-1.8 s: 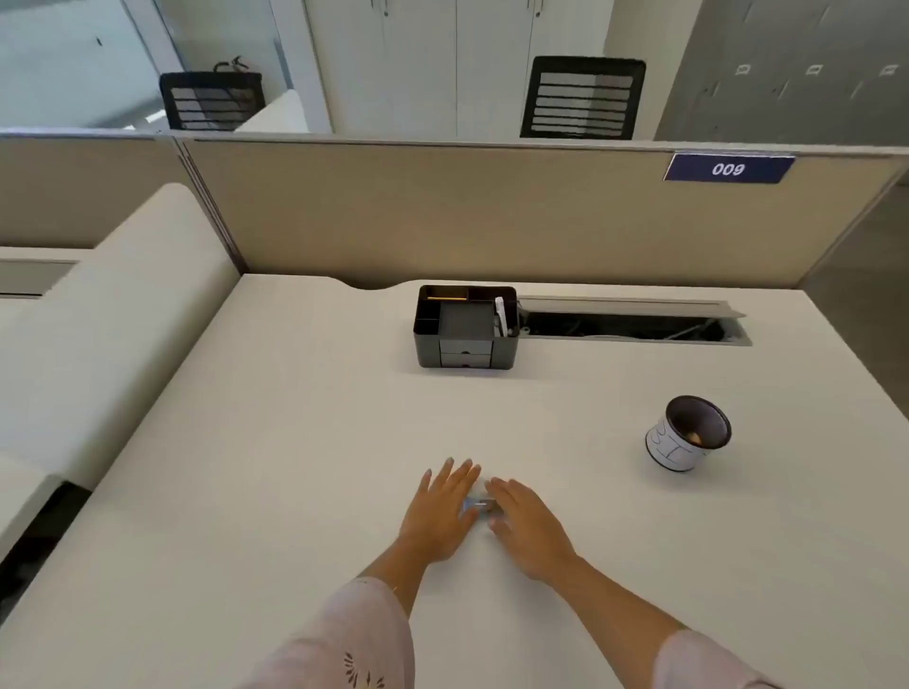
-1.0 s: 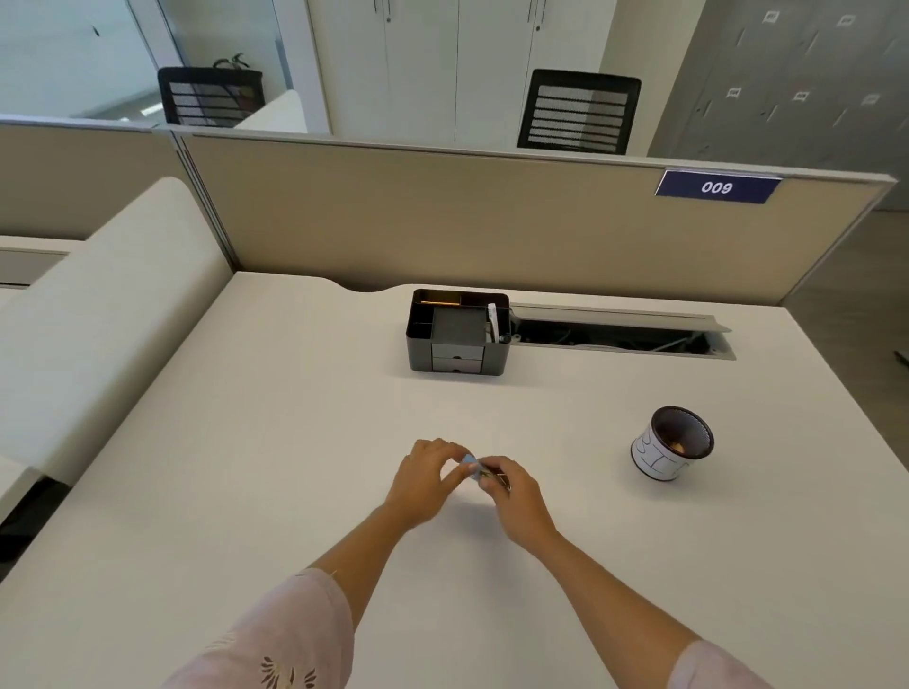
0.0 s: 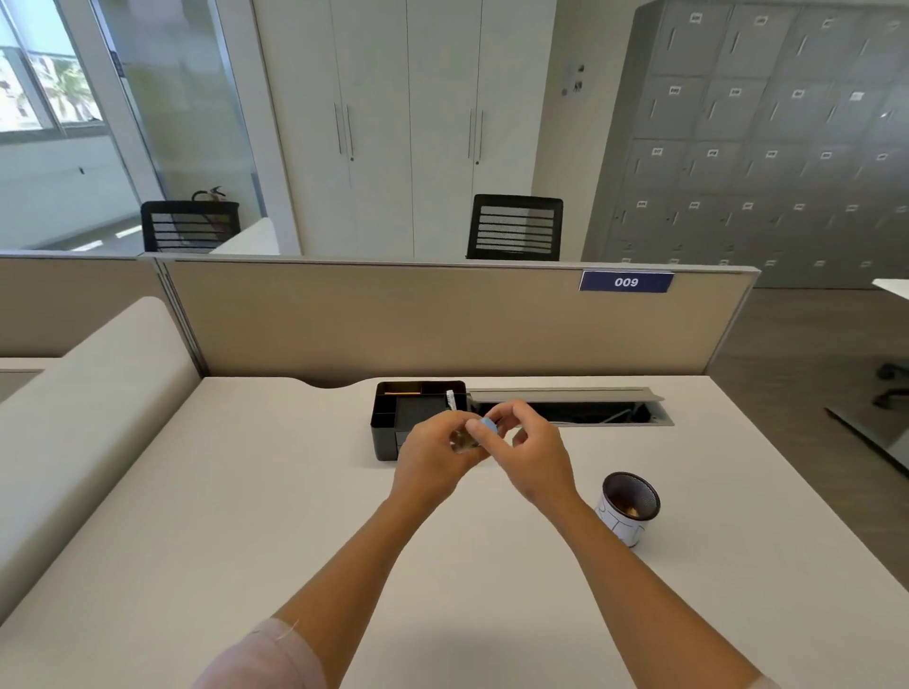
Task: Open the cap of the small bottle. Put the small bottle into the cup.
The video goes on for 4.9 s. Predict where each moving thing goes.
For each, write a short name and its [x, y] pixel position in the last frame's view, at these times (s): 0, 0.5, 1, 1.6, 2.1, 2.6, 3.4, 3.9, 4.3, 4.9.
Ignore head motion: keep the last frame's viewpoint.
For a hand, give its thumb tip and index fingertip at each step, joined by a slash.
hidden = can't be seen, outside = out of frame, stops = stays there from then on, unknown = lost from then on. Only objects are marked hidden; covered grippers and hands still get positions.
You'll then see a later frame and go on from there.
small clear bottle: [470, 438] [468, 443] [478, 468] [478, 451] [435, 499] [413, 547] [427, 549] [495, 482] [545, 456] [642, 448]
blue bottle cap: [489, 426] [490, 427] [489, 434] [489, 442] [468, 452] [466, 592] stops
left hand: [492, 444]/[485, 427] [483, 441]/[473, 449] [507, 487]/[504, 496] [507, 473]/[488, 486] [461, 521]/[433, 521] [431, 559]/[417, 571] [444, 562]/[435, 570] [511, 485]/[513, 481] [564, 463]/[568, 453] [618, 481]/[599, 447]
right hand: [475, 419]/[487, 420] [478, 420]/[488, 431] [488, 429]/[505, 461] [483, 407]/[501, 439] [467, 436]/[467, 444] [466, 600]/[463, 585] [455, 587]/[464, 562] [502, 490]/[481, 495] [561, 465]/[541, 462] [655, 450]/[664, 444]

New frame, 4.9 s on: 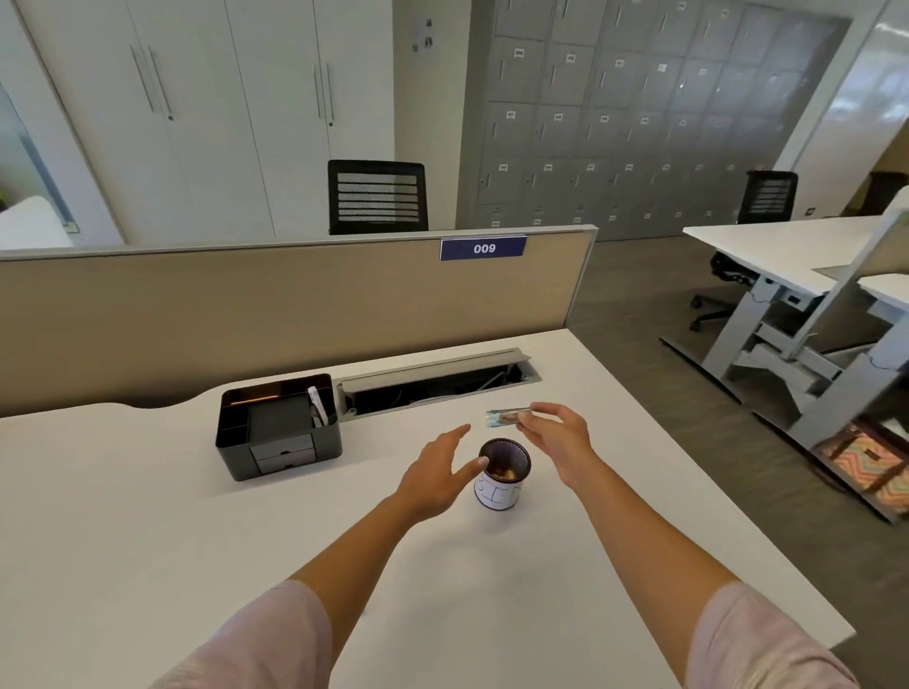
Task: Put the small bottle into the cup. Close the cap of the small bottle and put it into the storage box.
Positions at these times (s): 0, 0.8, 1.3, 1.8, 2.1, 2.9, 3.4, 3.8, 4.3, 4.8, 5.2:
small clear bottle: [507, 416] [516, 459] [513, 456] [509, 451] [488, 444] [381, 562] [394, 569] [361, 522] [330, 507] [328, 494] [327, 491]
blue bottle cap: [355, 606] [355, 606] [355, 606] [355, 606] [355, 606] [355, 598] [349, 582] [326, 521] [308, 513] [306, 499] [303, 493]
left hand: [486, 456]/[468, 423] [481, 519]/[481, 463] [481, 515]/[484, 462] [483, 516]/[481, 459] [456, 500]/[454, 443] [356, 611]/[348, 562] [356, 584]/[350, 580] [312, 512]/[324, 522] [293, 496]/[303, 514] [294, 489]/[301, 498] [299, 498]/[299, 484]
right hand: [519, 417]/[527, 408] [522, 469]/[516, 453] [515, 468]/[510, 450] [513, 450]/[516, 437] [503, 441]/[506, 432] [394, 552]/[402, 547] [409, 565]/[408, 557] [381, 521]/[377, 512] [355, 495]/[351, 492] [350, 478]/[350, 483] [352, 462]/[344, 485]

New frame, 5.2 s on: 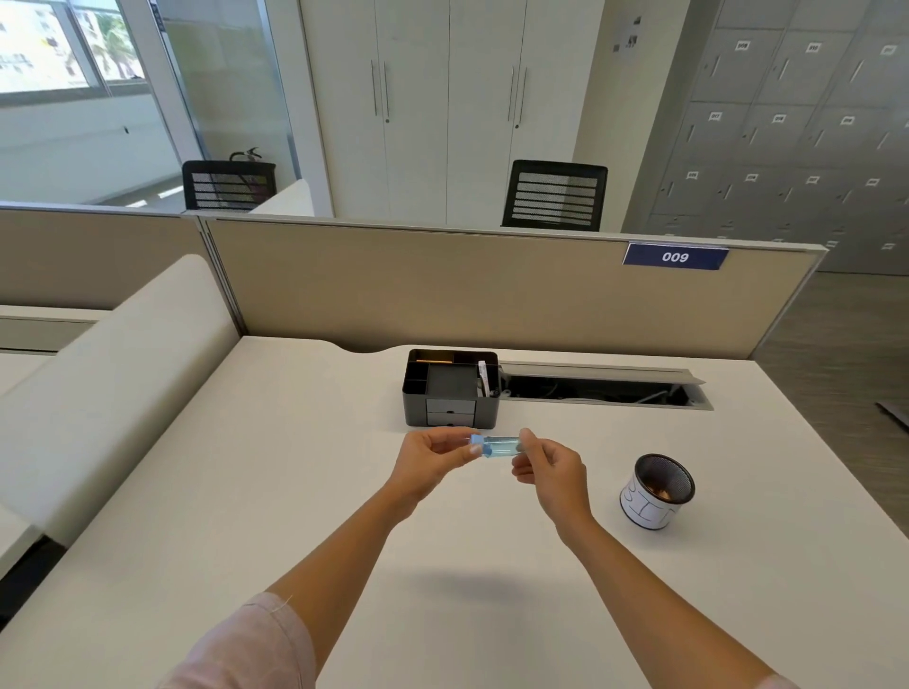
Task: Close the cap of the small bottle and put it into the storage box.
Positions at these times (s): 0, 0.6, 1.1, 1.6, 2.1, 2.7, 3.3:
small clear bottle: [503, 448] [499, 426] [498, 424] [487, 418] [488, 418] [476, 395] [470, 382]
blue bottle cap: [477, 445] [475, 429] [474, 426] [465, 420] [468, 405] [453, 387] [453, 379]
left hand: [481, 445]/[481, 435] [472, 420]/[475, 425] [469, 409]/[474, 426] [456, 387]/[471, 418] [455, 386]/[466, 422] [448, 368]/[452, 411] [437, 410]/[434, 381]
right hand: [528, 429]/[516, 448] [527, 417]/[521, 414] [516, 430]/[511, 408] [508, 412]/[499, 411] [508, 409]/[505, 439] [492, 379]/[485, 409] [477, 377]/[481, 377]

